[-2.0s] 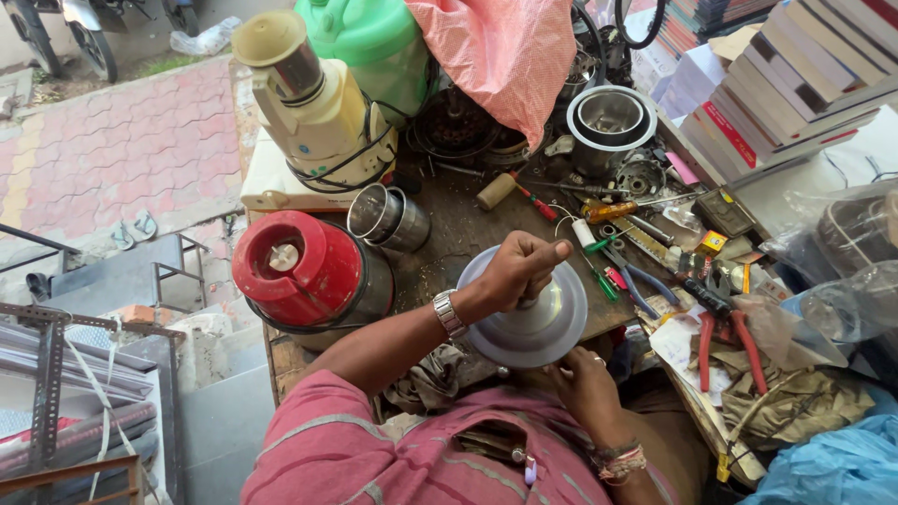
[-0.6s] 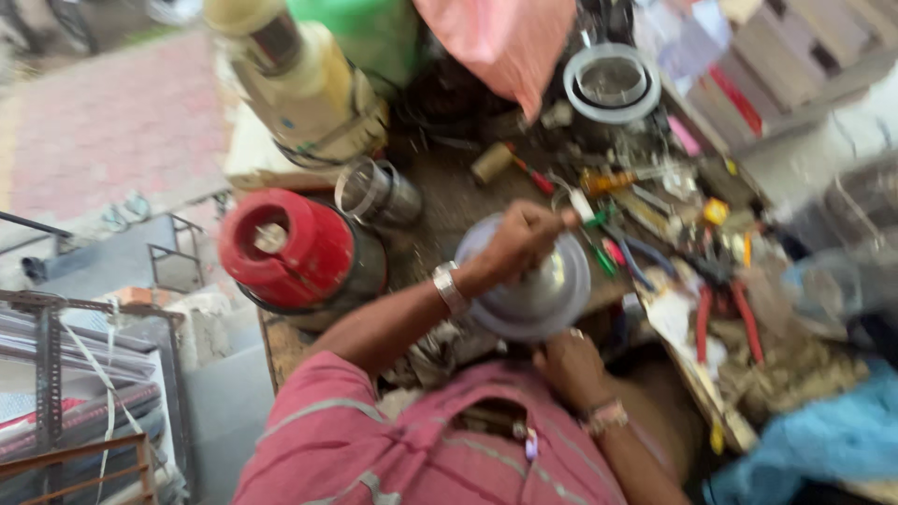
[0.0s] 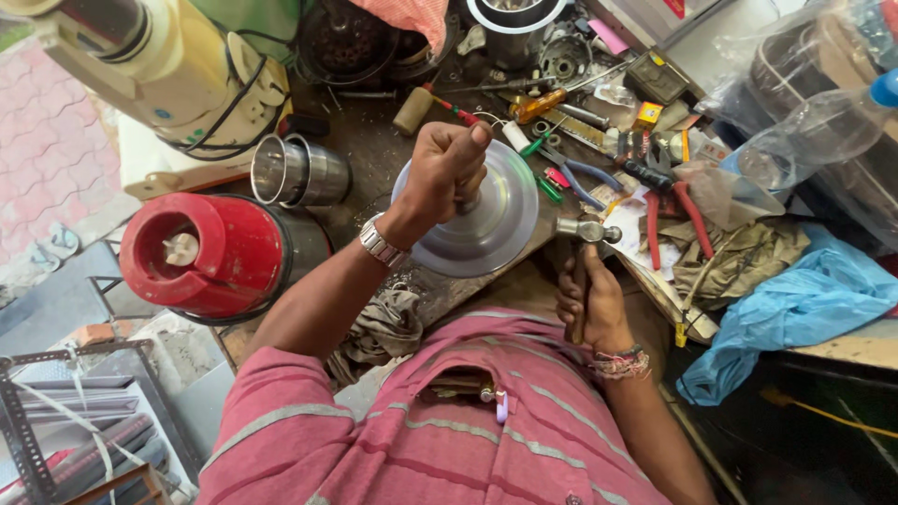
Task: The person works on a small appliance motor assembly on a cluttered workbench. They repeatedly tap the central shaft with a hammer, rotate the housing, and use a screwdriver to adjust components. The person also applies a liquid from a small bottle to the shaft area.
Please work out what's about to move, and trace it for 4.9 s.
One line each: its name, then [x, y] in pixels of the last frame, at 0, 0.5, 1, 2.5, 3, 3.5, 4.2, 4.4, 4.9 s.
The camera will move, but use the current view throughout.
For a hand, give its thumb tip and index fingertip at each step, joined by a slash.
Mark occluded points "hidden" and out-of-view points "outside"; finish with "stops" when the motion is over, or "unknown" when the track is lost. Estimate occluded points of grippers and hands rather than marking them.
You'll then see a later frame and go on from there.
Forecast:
round silver-grey fan motor housing with shaft: [466, 208] [484, 199] [494, 191] [531, 218] [577, 223] [609, 266] [501, 229] [501, 233] [511, 255]
ball-peen hammer with wooden handle: [582, 267] [677, 239] [578, 247] [448, 292] stops
left hand: [477, 126]/[451, 168] [480, 116]/[457, 159] [479, 88]/[458, 140] [540, 97]/[505, 152] [458, 27]/[477, 139] [659, 60]/[593, 159] [512, 126]/[482, 179] [506, 134]/[481, 184] [505, 168]/[486, 212]
right hand: [595, 248]/[570, 267] [716, 228]/[670, 230] [593, 237]/[568, 260] [556, 182]/[509, 166] [646, 202]/[608, 155] [608, 208]/[551, 187] [573, 223]/[528, 204] [568, 225]/[525, 205] [513, 253]/[519, 220]

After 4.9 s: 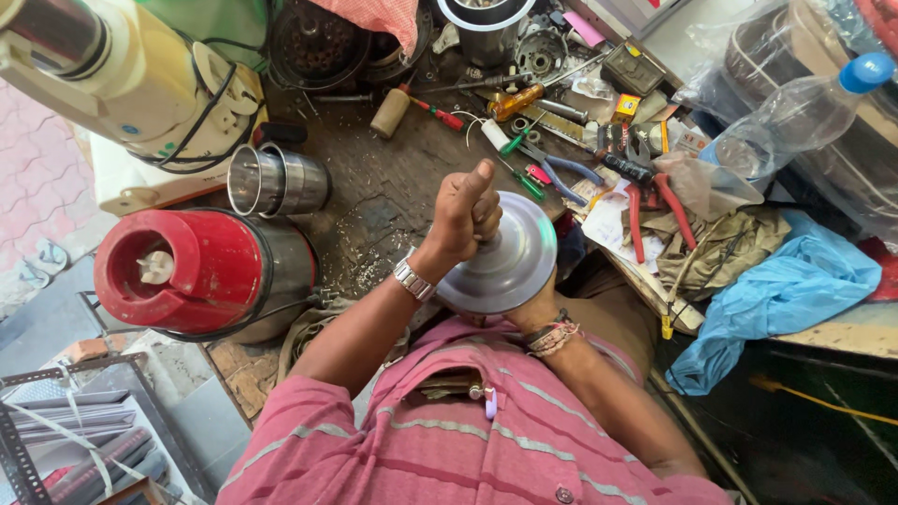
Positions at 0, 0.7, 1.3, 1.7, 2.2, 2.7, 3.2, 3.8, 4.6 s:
round silver-grey fan motor housing with shaft: [494, 252] [469, 195] stops
small cream oil bottle with red cap: [390, 111] [390, 111] [393, 108] [396, 116] [520, 235] [546, 228] [510, 203] [504, 196] [510, 192]
left hand: [481, 165]/[465, 211] [477, 139]/[468, 176] [412, 122]/[387, 103] [406, 134]/[385, 134] [515, 269]/[502, 239] [467, 224]/[489, 239] [461, 222]/[483, 240] stops
right hand: [496, 250]/[500, 216] [523, 242]/[514, 226] [529, 260]/[521, 248] [534, 249]/[529, 236] [505, 245]/[518, 209] [540, 237]/[567, 204] [512, 213]/[527, 184] [508, 207]/[520, 180] [510, 205]/[522, 177]

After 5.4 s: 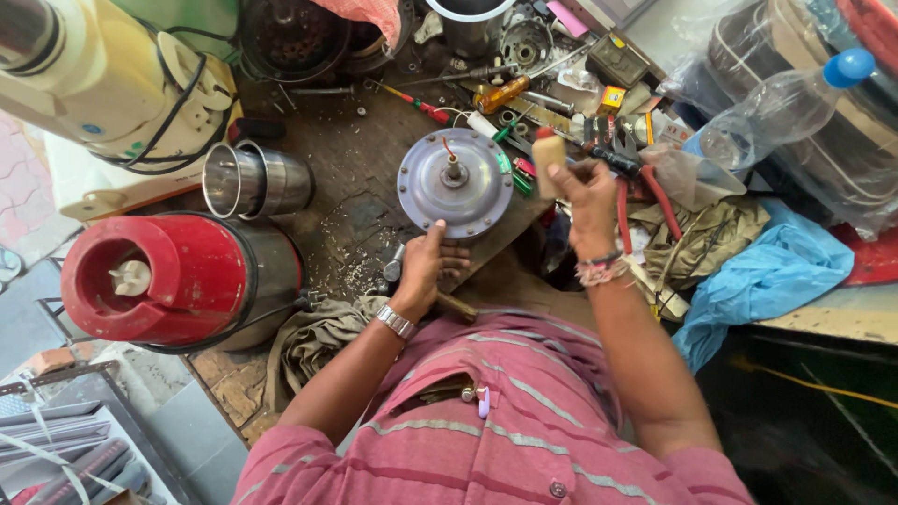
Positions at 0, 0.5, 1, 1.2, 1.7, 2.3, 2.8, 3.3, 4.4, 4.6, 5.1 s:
small cream oil bottle with red cap: [549, 161] [551, 125] stops
crumpled grey-beige rag: [317, 341] [317, 341] [317, 341] [317, 341] [317, 341] [317, 341] [344, 323] [384, 189] [324, 250] [306, 249] [306, 249]
left hand: [439, 222]/[457, 242] [439, 236]/[439, 242] [448, 182]/[434, 150] [457, 173]/[442, 160] [472, 171]/[435, 183] [449, 188]/[407, 191] [354, 314]/[366, 286] [447, 160]/[443, 146] [368, 290]/[368, 261] [428, 188]/[424, 151] [461, 144]/[459, 136]
right hand: [553, 168]/[571, 162] [544, 129]/[566, 103] [556, 146]/[590, 110] [464, 245]/[469, 204] [463, 248]/[455, 212] [463, 248]/[454, 213] [461, 249]/[453, 213] [465, 246]/[454, 212] [456, 261]/[437, 226] [456, 253]/[445, 222] [474, 141]/[476, 125]

